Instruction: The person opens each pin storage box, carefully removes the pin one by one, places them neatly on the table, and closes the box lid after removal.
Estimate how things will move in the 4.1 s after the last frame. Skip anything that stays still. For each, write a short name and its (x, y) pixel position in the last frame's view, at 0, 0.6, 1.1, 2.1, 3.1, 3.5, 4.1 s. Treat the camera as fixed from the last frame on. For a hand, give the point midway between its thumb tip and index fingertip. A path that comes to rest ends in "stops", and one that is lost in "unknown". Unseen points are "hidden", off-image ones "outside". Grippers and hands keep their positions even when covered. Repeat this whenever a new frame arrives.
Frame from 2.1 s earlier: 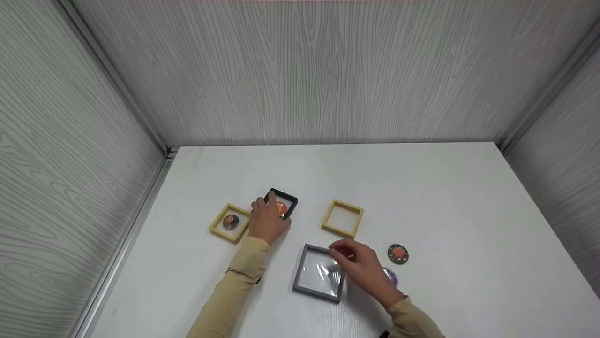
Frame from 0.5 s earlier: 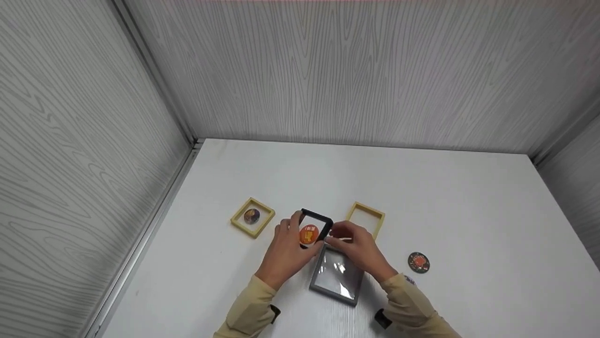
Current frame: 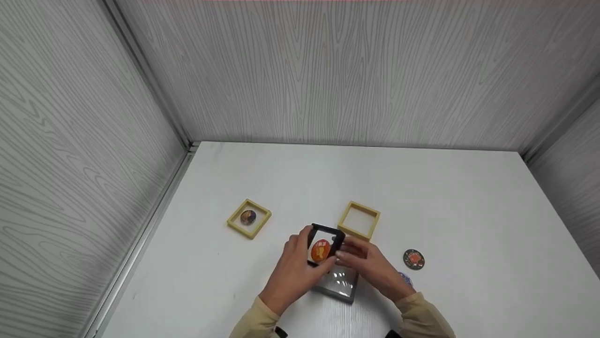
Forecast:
black square display box: (324, 245) (338, 255) (347, 268) (354, 278) stops
round orange pin: (321, 250) (335, 259) (344, 273) (352, 282) stops
left hand: (320, 236) (335, 245) (345, 260) (356, 272) (356, 271) (355, 271) (354, 265)
right hand: (332, 242) (340, 245) (345, 255) (351, 262) stops

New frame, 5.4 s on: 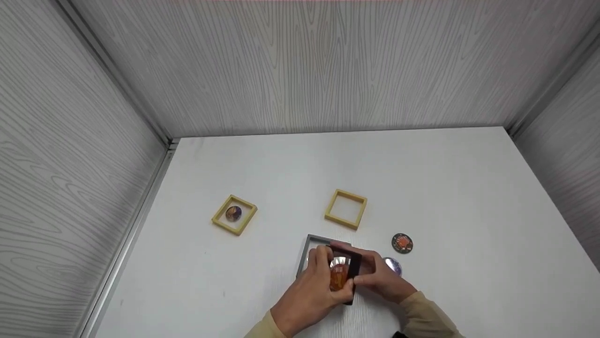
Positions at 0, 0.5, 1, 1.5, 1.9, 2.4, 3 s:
black square display box: (341, 272) (342, 273) (343, 273) (345, 267) (348, 267) (341, 259) (330, 282)
round orange pin: (338, 275) (339, 275) (339, 276) (340, 271) (339, 271) (331, 262) (319, 285)
left hand: (339, 264) (340, 266) (341, 267) (343, 258) (343, 260) (333, 247) (321, 268)

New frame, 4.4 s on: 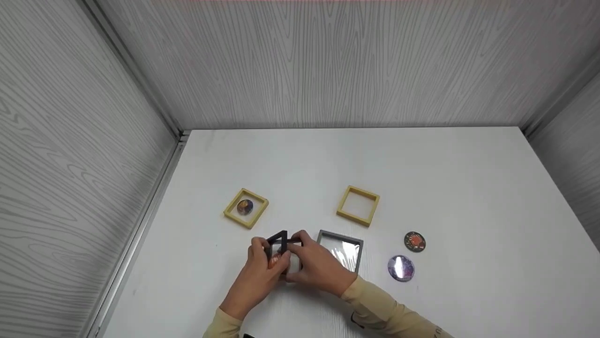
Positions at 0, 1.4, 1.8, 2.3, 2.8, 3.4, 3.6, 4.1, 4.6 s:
round orange pin: (275, 261) (289, 261) (301, 259) (345, 251) (415, 255) (426, 268) stops
right hand: (277, 258) (282, 257) (297, 255) (342, 249) (409, 254) (422, 265) stops

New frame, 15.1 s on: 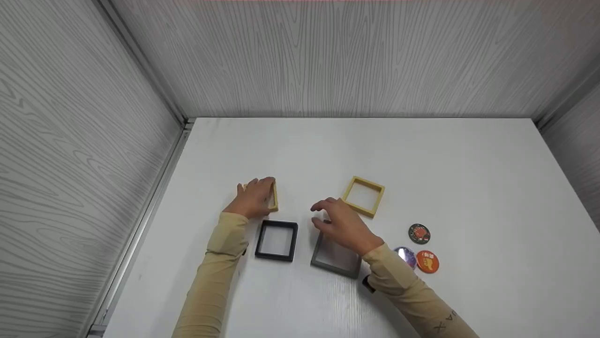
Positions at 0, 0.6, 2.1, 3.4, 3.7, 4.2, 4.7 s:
yellow display box with dark pin: (267, 197) (267, 196) (268, 195) (322, 222) (331, 229) (342, 240) (346, 247)
left hand: (269, 190) (268, 190) (268, 181) (323, 207) (332, 214) (342, 223) (350, 231)
right hand: (308, 210) (310, 212) (311, 212) (331, 214) (338, 218) (343, 224) (347, 229)

